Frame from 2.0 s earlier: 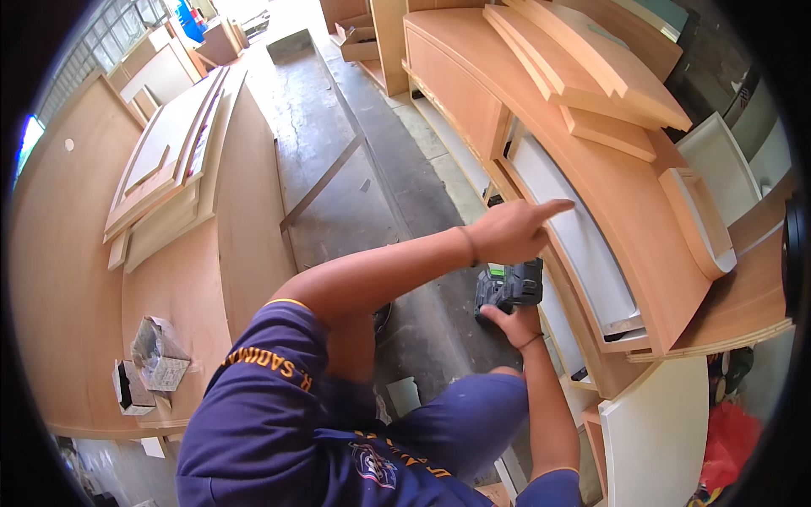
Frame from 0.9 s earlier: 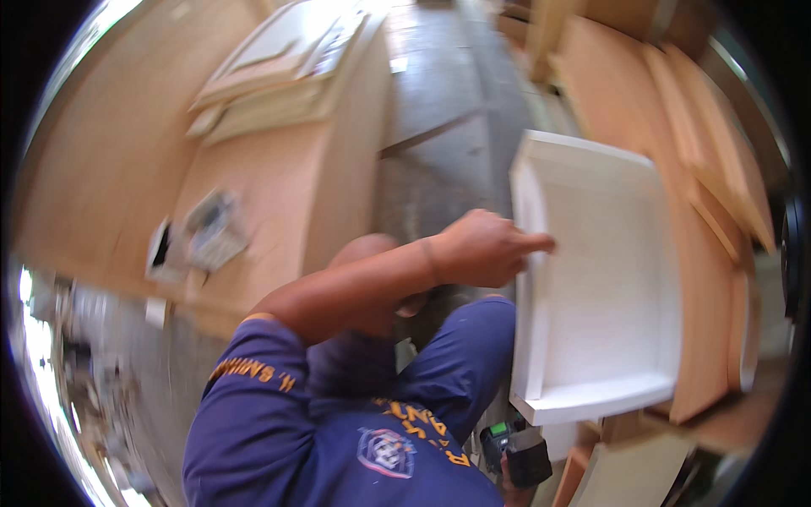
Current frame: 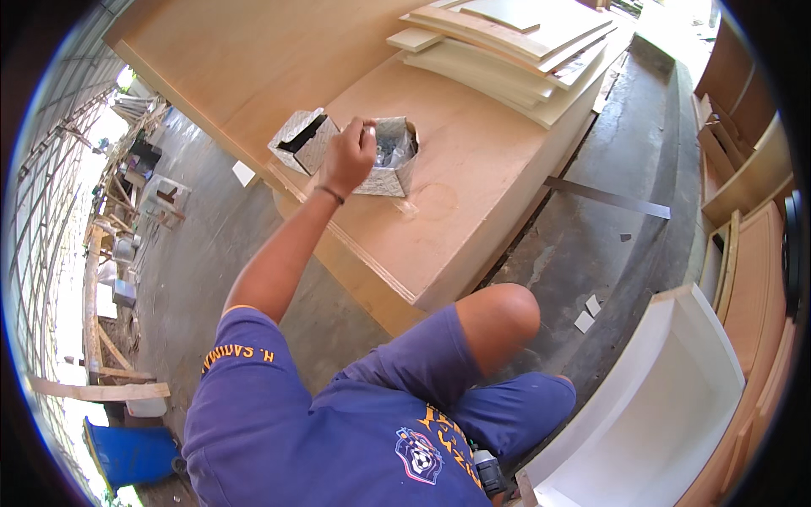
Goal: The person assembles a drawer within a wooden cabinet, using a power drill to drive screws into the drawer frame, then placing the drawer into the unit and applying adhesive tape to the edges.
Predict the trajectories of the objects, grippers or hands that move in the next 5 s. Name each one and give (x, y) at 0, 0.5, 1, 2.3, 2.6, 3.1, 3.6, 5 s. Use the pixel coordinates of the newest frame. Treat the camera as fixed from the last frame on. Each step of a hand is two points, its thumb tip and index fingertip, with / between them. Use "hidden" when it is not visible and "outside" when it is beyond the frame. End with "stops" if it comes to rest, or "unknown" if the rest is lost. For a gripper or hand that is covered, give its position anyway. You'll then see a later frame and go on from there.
black and green cordless drill: (488, 477) (463, 460) (429, 488) (660, 483) (659, 473) (661, 455) (652, 449) (652, 439)
small cardboard screw box with flap lid: (303, 139) (295, 136) (325, 124) stops
black screw: hidden hidden hidden (644, 389) (638, 385) (635, 372) (620, 367) (612, 353)
left hand: (367, 134)/(371, 131) (310, 122)/(315, 119) (498, 191)/(512, 188) (650, 382)/(647, 390) (645, 374)/(642, 379) (638, 363)/(634, 367) (624, 360)/(624, 369) (617, 348)/(620, 355)
right hand: (464, 434)/(469, 422) (439, 452)/(445, 441) (410, 494)/(418, 479) (666, 479)/(649, 465) (661, 468)/(648, 452) (664, 450)/(648, 436) (655, 437)/(637, 427) (654, 426)/(633, 416)

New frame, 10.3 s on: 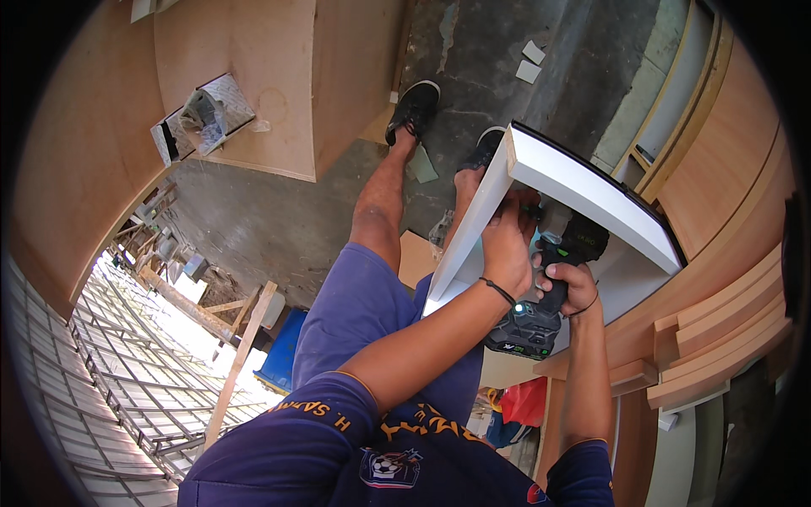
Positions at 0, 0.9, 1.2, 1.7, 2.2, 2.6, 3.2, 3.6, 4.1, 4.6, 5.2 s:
black and green cordless drill: (554, 279) (554, 278) (552, 279) (551, 276) (551, 275) (553, 275) (551, 272) (553, 291) (477, 338) (436, 348) (457, 350)
black screw: hidden hidden hidden (499, 198) (512, 199) (516, 199) (514, 194) hidden hidden hidden hidden
left hand: (511, 191)/(524, 196) (514, 194)/(520, 192) (515, 201)/(525, 200) (476, 245)/(461, 207) (474, 245)/(465, 205) (476, 244)/(465, 200) (478, 244)/(466, 204) (469, 242)/(454, 200) (235, 115)/(236, 107) (237, 98)/(238, 93) (227, 114)/(225, 106)
right hand: (552, 269)/(540, 247) (550, 269)/(539, 248) (549, 268)/(537, 247) (545, 269)/(533, 241) (549, 268)/(538, 238) (550, 266)/(540, 238) (549, 263)/(538, 234) (561, 286)/(551, 255) (478, 339)/(477, 301) (431, 351)/(433, 317) (454, 351)/(457, 317)

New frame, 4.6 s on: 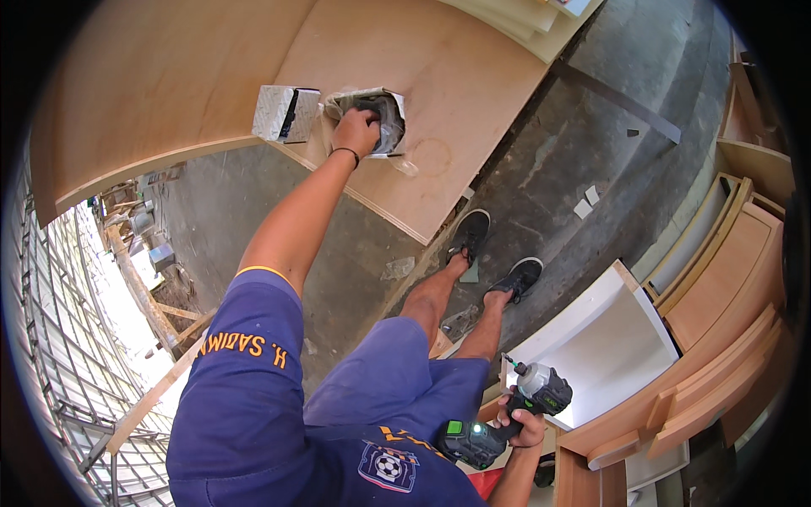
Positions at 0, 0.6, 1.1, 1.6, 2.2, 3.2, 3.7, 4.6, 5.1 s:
black and green cordless drill: (517, 412) (520, 417) (515, 411) (494, 404) (495, 410) (551, 428) (557, 412) (553, 408) (550, 407)
small cardboard screw box with flap lid: (286, 114) (286, 114) (284, 112) (278, 114) (270, 106) (297, 118) stops
left hand: (375, 122)/(374, 116) (358, 130)/(357, 120) (275, 120)/(272, 111) (279, 115)/(278, 113) (273, 110)/(275, 113) (542, 363)/(542, 362) (534, 347)/(534, 345) (528, 345)/(527, 342) (526, 342)/(529, 342)
right hand: (517, 413)/(513, 388) (521, 417)/(521, 392) (516, 409)/(513, 385) (491, 405)/(487, 383) (492, 409)/(487, 391) (557, 420)/(554, 406) (563, 400)/(554, 388) (559, 392)/(546, 384) (556, 392)/(544, 384)

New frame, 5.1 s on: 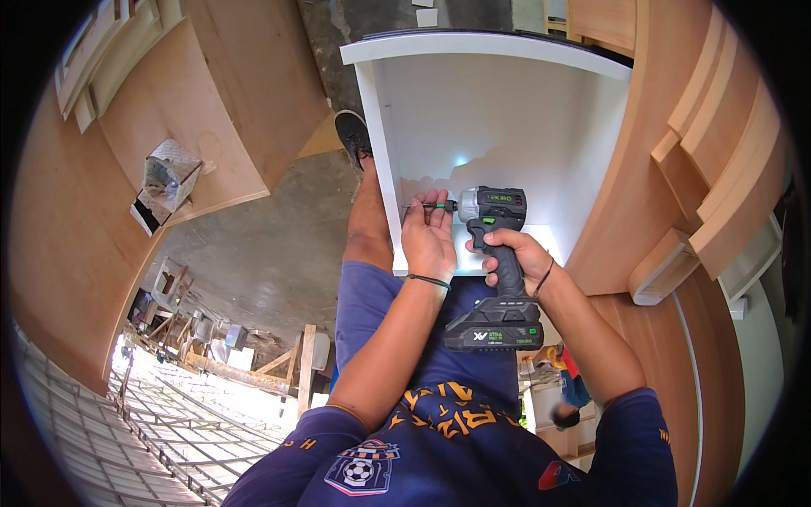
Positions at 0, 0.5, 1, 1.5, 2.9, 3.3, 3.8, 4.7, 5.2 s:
left hand: (413, 200)/(424, 196) (411, 200)/(424, 199) (413, 201)/(424, 199) (415, 200)/(426, 198) (412, 197)/(422, 196) (410, 196)/(422, 194) (399, 234)/(390, 226) (405, 232)/(398, 225) (407, 232)/(400, 225)

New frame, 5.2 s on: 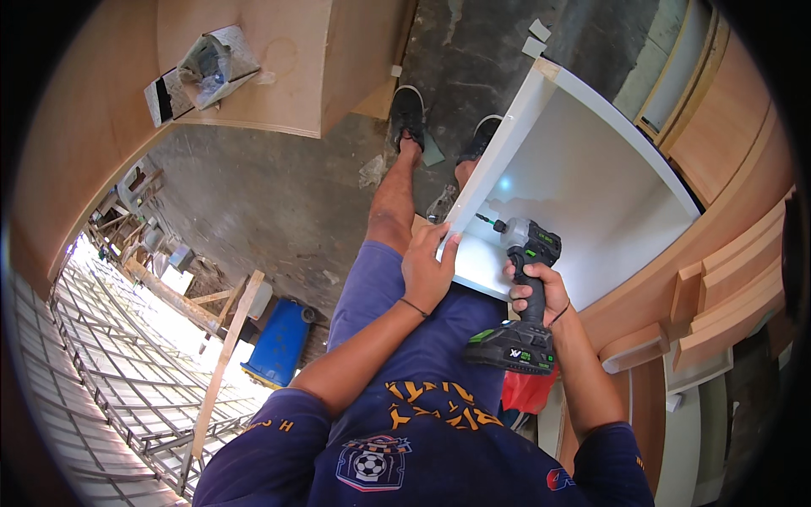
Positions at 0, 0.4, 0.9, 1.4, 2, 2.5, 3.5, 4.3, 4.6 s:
black and green cordless drill: (527, 289) (525, 290) (525, 288) (536, 314) (433, 354) (444, 326) (462, 275) (459, 255) (459, 254)
white wooden drawer: (568, 190) (568, 190) (568, 190) (552, 195) (570, 222) hidden hidden (504, 243) (504, 243)
left hand: (455, 238)/(448, 228) (456, 238)/(449, 227) (455, 236)/(449, 224) (454, 228)/(446, 217) (575, 252)/(563, 265) (580, 276)/(584, 262) (765, 143)/(772, 150) unknown
right hand: (529, 268)/(511, 262) (529, 268)/(512, 262) (528, 265)/(513, 258) (533, 301)/(531, 284) (417, 364)/(431, 347) (437, 325)/(448, 315) (481, 276)/(464, 275) (471, 262)/(458, 260) (470, 261)/(457, 258)

